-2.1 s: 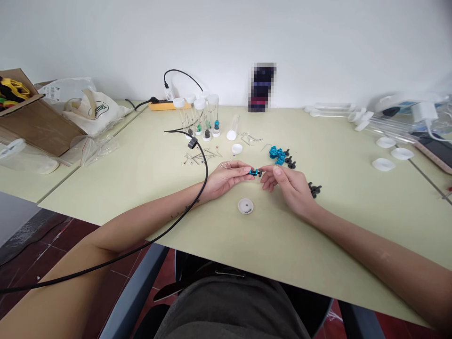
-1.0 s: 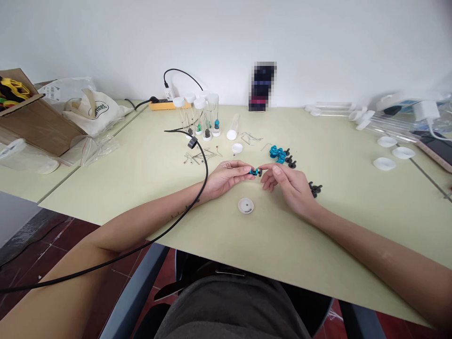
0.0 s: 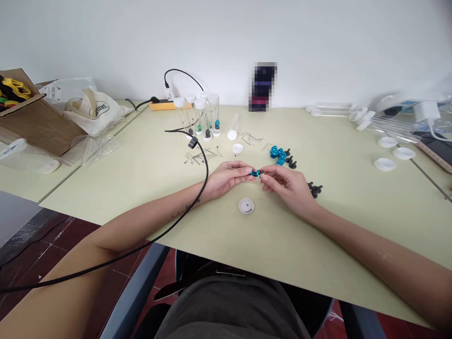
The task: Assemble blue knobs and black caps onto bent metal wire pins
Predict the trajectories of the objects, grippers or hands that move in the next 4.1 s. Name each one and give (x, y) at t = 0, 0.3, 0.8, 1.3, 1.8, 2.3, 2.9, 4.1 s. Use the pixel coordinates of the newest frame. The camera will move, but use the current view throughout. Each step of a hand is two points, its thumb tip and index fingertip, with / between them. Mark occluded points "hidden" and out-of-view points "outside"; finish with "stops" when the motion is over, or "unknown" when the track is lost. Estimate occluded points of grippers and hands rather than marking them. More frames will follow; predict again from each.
right hand: (262, 177)/(259, 173) (261, 179)/(259, 174) (262, 178)/(259, 172) (262, 177)/(259, 173) (262, 178)/(259, 172) (263, 176)/(258, 171) (270, 171)/(257, 175) (271, 170)/(259, 177)

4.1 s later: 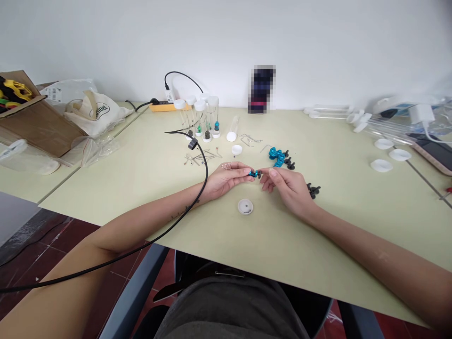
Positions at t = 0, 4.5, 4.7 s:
right hand: (270, 171)/(258, 178) (345, 197)/(340, 181) (272, 209)/(261, 204)

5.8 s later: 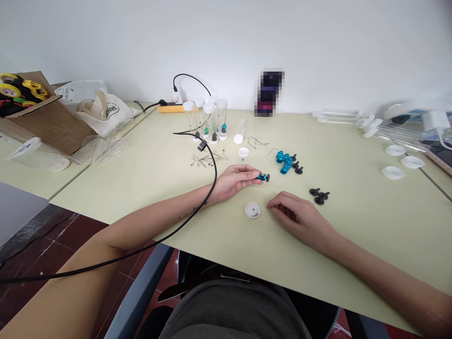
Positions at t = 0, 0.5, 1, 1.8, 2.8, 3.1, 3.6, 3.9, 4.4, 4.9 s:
blue knob with black cap and wire pin: (263, 177) (263, 177) (267, 186) (269, 189) (268, 182) (268, 185) (268, 190) (264, 184) (260, 186) (257, 175)
left hand: (260, 174)/(260, 174) (260, 173)/(260, 174) (265, 184)/(265, 182) (266, 185)/(266, 182) (264, 182)/(265, 179) (266, 183)/(266, 181) (271, 196)/(269, 188) (269, 187)/(265, 184) (263, 191)/(265, 187) (252, 183)/(250, 174)
right hand: (274, 208)/(269, 212) (274, 208)/(269, 211) (272, 195)/(272, 188) (282, 187)/(273, 196) (284, 187)/(268, 193) (280, 189)/(269, 187) (275, 194)/(272, 203) (276, 192)/(271, 196) (276, 195)/(270, 203) (302, 127)/(286, 116)

